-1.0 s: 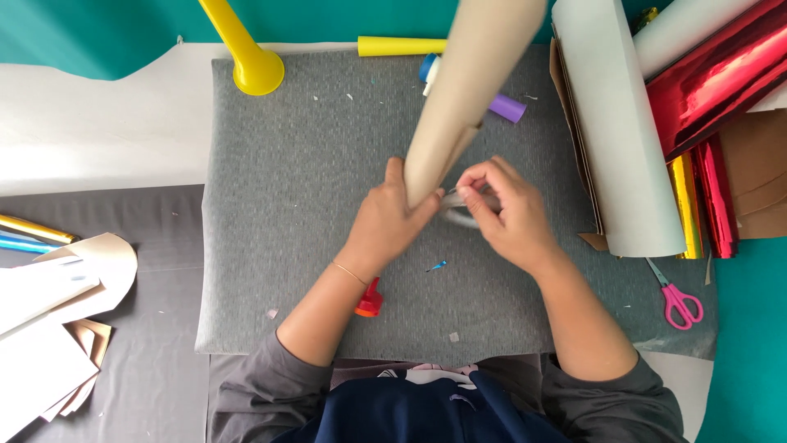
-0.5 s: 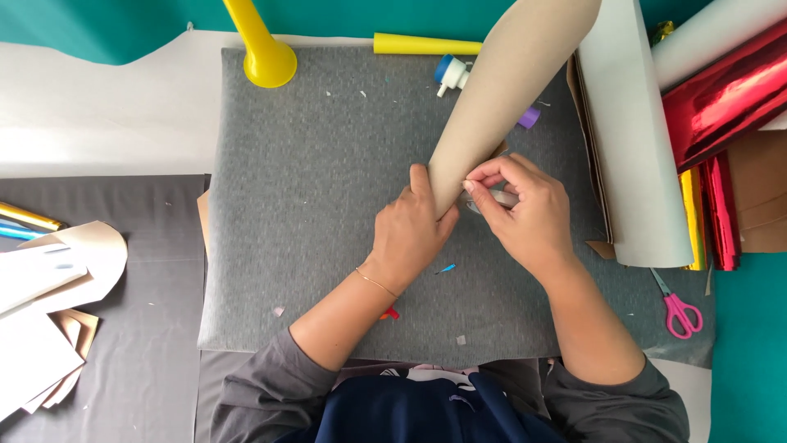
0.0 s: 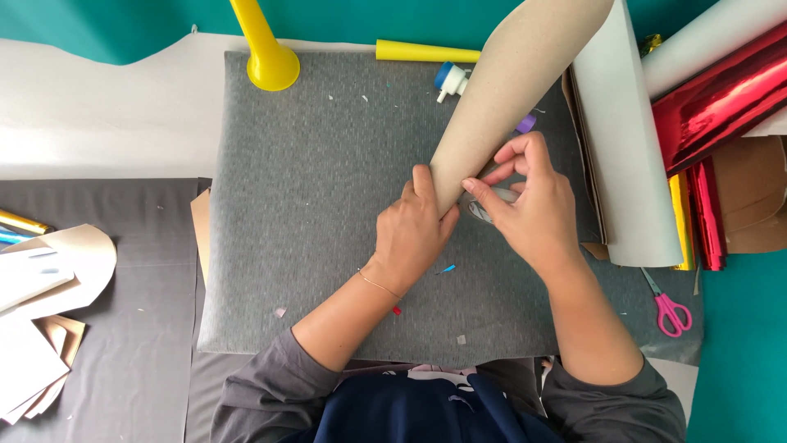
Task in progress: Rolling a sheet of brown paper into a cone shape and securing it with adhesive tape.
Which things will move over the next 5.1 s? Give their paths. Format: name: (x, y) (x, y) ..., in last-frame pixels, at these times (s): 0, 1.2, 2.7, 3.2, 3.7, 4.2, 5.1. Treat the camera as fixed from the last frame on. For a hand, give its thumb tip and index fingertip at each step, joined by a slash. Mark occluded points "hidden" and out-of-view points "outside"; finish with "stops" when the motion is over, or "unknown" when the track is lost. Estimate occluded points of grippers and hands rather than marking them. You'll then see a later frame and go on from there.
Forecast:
brown paper cone with red mouthpiece: (473, 135) (471, 134) (510, 158) (497, 155) (481, 149) (469, 149) (438, 158)
roll of clear adhesive tape: (492, 203) (514, 190) hidden (509, 209) (494, 204) (486, 198) (462, 203)
pink-handled scissors: (665, 304) (665, 304) (665, 304) (665, 304) (665, 304) (662, 302) (439, 260)
left hand: (449, 207)/(422, 180) (459, 203)/(429, 176) (476, 227)/(462, 206) (470, 216)/(463, 207) (471, 207)/(451, 199) (456, 203)/(451, 194) (452, 211)/(413, 194)
right hand: (470, 182)/(504, 161) (500, 185)/(498, 176) (517, 208)/(467, 185) (498, 224)/(498, 172) (597, 247)/(605, 237) (661, 328)/(678, 293) (443, 269)/(421, 252)

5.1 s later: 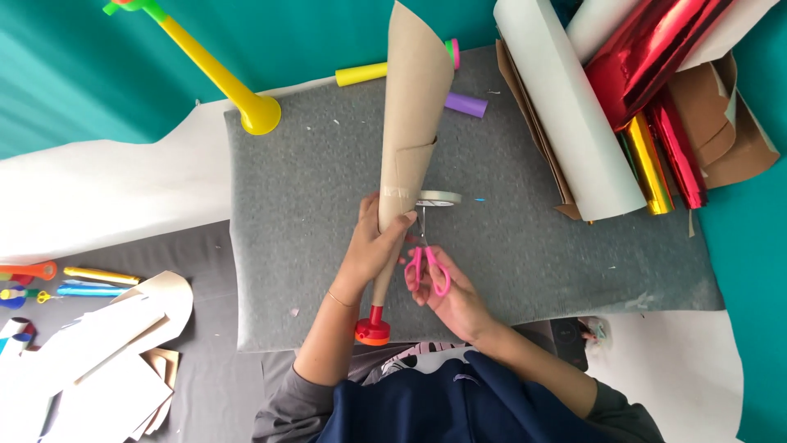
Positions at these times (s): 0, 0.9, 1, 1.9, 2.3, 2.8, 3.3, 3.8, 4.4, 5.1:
brown paper cone with red mouthpiece: (405, 164) (409, 168) (408, 168) (406, 170) (410, 171) (409, 172) (411, 171) (411, 171) (410, 176) (376, 175)
roll of clear adhesive tape: (437, 199) (443, 200) (442, 202) (441, 198) (446, 202) (446, 203) (449, 202) (452, 205) (454, 212) (443, 201)
pink-handled scissors: (427, 256) (430, 235) (430, 234) (429, 240) (435, 239) (435, 243) (437, 242) (449, 242) (462, 231) (519, 224)
left hand: (421, 209)/(395, 200) (426, 219)/(405, 215) (426, 219)/(405, 215) (422, 216)/(408, 215) (425, 220)/(409, 216) (424, 220)/(411, 217) (426, 218)/(414, 215) (428, 218)/(416, 216) (424, 216)/(419, 217) (394, 228)/(398, 221)
right hand: (432, 264)/(414, 251) (431, 242)/(427, 233) (430, 242)/(427, 233) (426, 247)/(428, 240) (436, 243)/(433, 237) (430, 246)/(432, 240) (432, 245)/(437, 239) (454, 241)/(441, 237) (456, 237)/(460, 226) (532, 233)/(534, 217)

